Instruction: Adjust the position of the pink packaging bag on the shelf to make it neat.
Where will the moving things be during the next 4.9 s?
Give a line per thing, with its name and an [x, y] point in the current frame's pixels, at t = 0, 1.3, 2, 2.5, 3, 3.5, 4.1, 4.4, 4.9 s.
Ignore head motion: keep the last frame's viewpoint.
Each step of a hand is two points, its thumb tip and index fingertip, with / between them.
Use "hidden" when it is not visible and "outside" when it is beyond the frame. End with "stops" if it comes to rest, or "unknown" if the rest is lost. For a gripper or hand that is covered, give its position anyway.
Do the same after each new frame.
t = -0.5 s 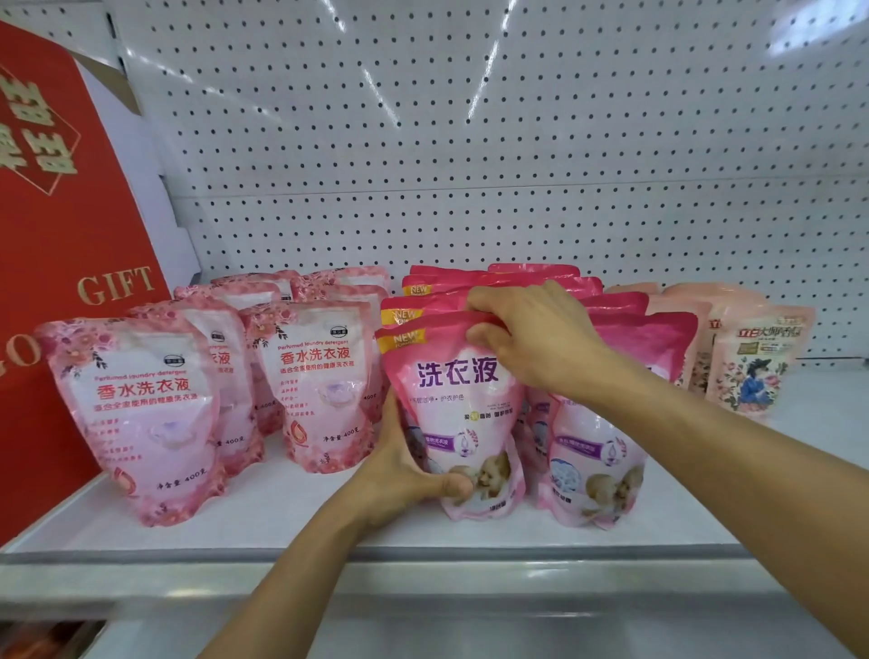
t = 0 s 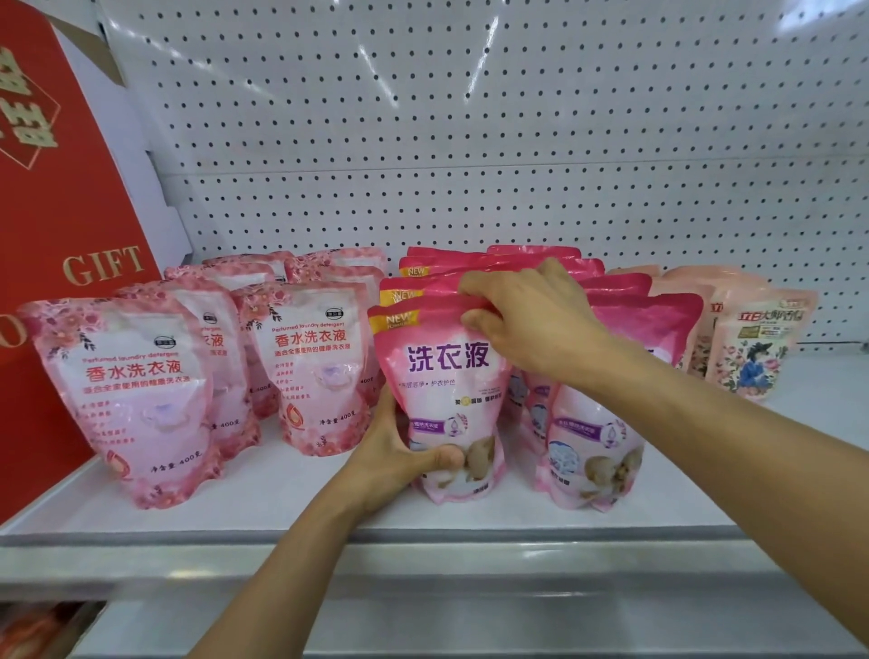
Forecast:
magenta laundry detergent pouch: [447, 398] [438, 402] [430, 399] [429, 393] [429, 394] [469, 386] [466, 386] [471, 392] [468, 397]
magenta laundry detergent pouch: [611, 410] [611, 410] [611, 410] [611, 410] [611, 410] [586, 386] [590, 392] [594, 390] [591, 406]
left hand: [468, 462]/[428, 379] [385, 398]/[407, 415] [374, 398]/[392, 425] [368, 397]/[389, 420] [480, 474]/[374, 375] [517, 457]/[431, 375] [518, 451]/[410, 376] [523, 440]/[405, 351] [427, 482]/[319, 398]
right hand: [463, 301]/[472, 306] [472, 441]/[490, 397] [453, 449]/[464, 439] [481, 436]/[487, 454] [531, 476]/[579, 436] [547, 456]/[590, 384] [565, 472]/[614, 366] [567, 474]/[630, 355] [612, 427]/[723, 358]

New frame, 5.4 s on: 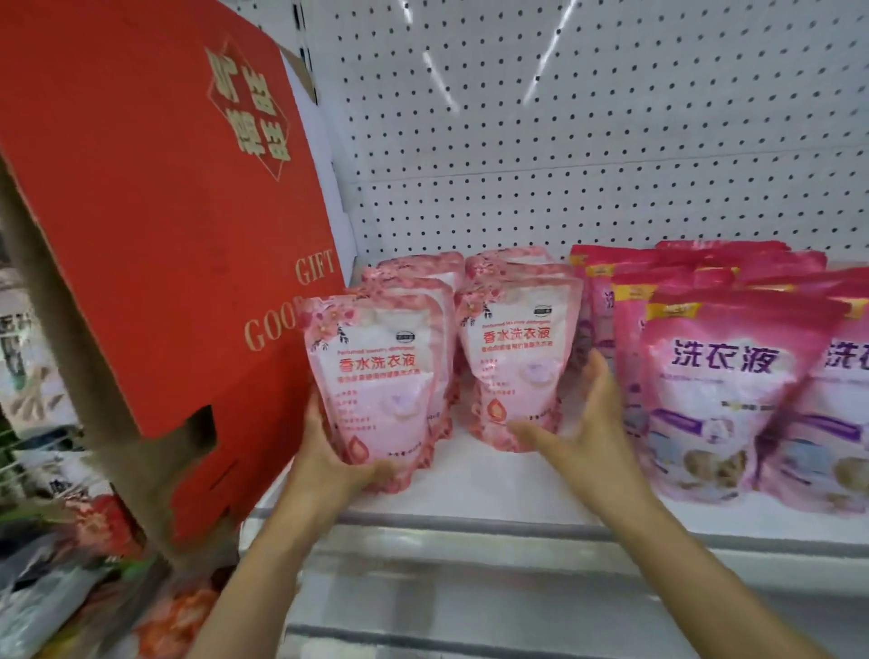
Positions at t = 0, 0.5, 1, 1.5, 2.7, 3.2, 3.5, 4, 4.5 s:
light pink floral detergent pouch: [376, 389] [416, 366] [419, 357] stops
left hand: [410, 480]/[341, 386] [439, 428]/[393, 362] [442, 414]/[391, 352] [447, 430]/[385, 336] [445, 329]/[356, 262] [457, 298]/[433, 263] [454, 298]/[427, 265] [447, 373]/[362, 280] [441, 425]/[373, 341]
right hand: [504, 423]/[587, 345] [498, 417]/[535, 382] [502, 401]/[543, 369] [504, 402]/[537, 363] [518, 303]/[576, 254] [505, 264]/[502, 271] [505, 258]/[493, 268] [506, 307]/[549, 247] [511, 406]/[538, 374]

